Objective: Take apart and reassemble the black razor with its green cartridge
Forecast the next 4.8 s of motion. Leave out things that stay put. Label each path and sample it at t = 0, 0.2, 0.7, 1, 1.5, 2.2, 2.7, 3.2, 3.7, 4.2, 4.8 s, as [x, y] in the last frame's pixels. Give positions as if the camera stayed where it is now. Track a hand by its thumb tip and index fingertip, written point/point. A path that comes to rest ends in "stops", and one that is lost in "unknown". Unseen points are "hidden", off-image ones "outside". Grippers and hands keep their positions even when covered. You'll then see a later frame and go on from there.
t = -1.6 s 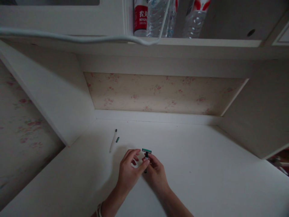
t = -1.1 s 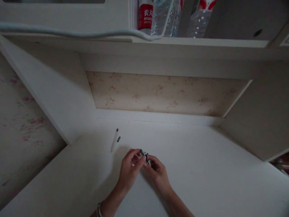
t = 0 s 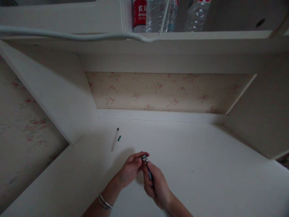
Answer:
black razor handle: [150, 174] [148, 174] [150, 172] [151, 168] [153, 156] [153, 157] [146, 155] stops
green razor cartridge: [144, 157] [144, 157] [141, 153] [137, 149] [145, 154] [142, 153] [144, 154] [146, 157] [151, 161] [151, 163] [144, 155]
left hand: [141, 159]/[146, 154] [141, 160]/[146, 154] [138, 154]/[144, 151] [134, 151]/[141, 148] [147, 159]/[145, 150] [145, 157]/[141, 147] [145, 159]/[141, 150] [146, 162]/[145, 153] [149, 165]/[149, 157] [149, 164]/[150, 162] [140, 157]/[142, 154]
right hand: [149, 161]/[146, 174] [149, 161]/[147, 174] [150, 160]/[147, 174] [153, 158]/[145, 162] [152, 154]/[151, 151] [155, 155]/[153, 152] [150, 155]/[147, 159] [149, 156]/[146, 162] [153, 159]/[155, 163] [153, 158]/[155, 163] unknown

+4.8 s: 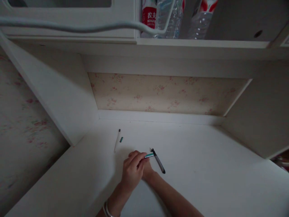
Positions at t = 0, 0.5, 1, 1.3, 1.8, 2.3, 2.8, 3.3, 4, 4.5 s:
white toothbrush: [117, 140] [118, 136] [136, 140] [150, 142] [168, 156] [156, 163] [155, 165] [153, 167] [156, 163] [155, 165]

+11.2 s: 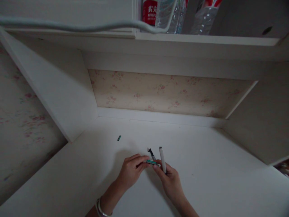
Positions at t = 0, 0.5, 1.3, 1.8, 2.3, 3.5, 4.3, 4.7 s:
green razor cartridge: [151, 162] [151, 162] [144, 154] stops
white toothbrush: [163, 162] [163, 162] [154, 163] [151, 165] [149, 167] [150, 165] stops
left hand: [149, 164]/[150, 159] [148, 166]/[150, 161] [142, 158]/[144, 154] stops
right hand: [154, 166]/[152, 163] [155, 165]/[152, 163] [156, 167]/[150, 175] [152, 167]/[151, 180] stops

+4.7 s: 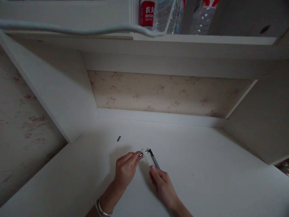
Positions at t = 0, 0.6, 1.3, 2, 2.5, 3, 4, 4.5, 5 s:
white toothbrush: [150, 165] [151, 164] [152, 163] [152, 164] [150, 166] [149, 167] [153, 162] [158, 157] [158, 157]
right hand: [151, 167]/[152, 182] [152, 166]/[152, 181] [152, 165]/[153, 182] [152, 165]/[153, 182] [151, 166]/[151, 184] [150, 167]/[151, 185] [154, 163]/[153, 179] [160, 160]/[154, 166] [157, 161]/[155, 163]

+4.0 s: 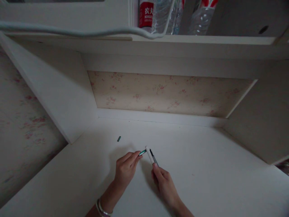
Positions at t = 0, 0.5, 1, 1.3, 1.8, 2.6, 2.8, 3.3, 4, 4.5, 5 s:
green razor cartridge: [143, 153] [144, 154] [145, 155] [145, 155] [147, 157] [147, 157] [149, 159] [149, 160] [195, 152] [199, 155] [199, 156]
white toothbrush: [153, 162] [157, 157] [157, 157] [158, 157] [189, 156] [193, 158] [199, 167] stops
left hand: [140, 157]/[142, 152] [140, 158]/[142, 153] [141, 159]/[143, 154] [141, 160]/[144, 154] [143, 161]/[146, 155] [144, 161]/[146, 155] [145, 163]/[148, 157] [146, 164]/[149, 159] [145, 160]/[146, 152] [143, 158]/[145, 152] [140, 155]/[143, 155]
right hand: [154, 163]/[154, 179] [160, 160]/[154, 166] [157, 161]/[155, 163] [157, 161]/[155, 163] [189, 158]/[188, 159] [194, 159]/[194, 159] [183, 159]/[182, 153] [154, 163]/[150, 158] [196, 155]/[195, 155] [201, 158]/[201, 160] [203, 159]/[201, 161]

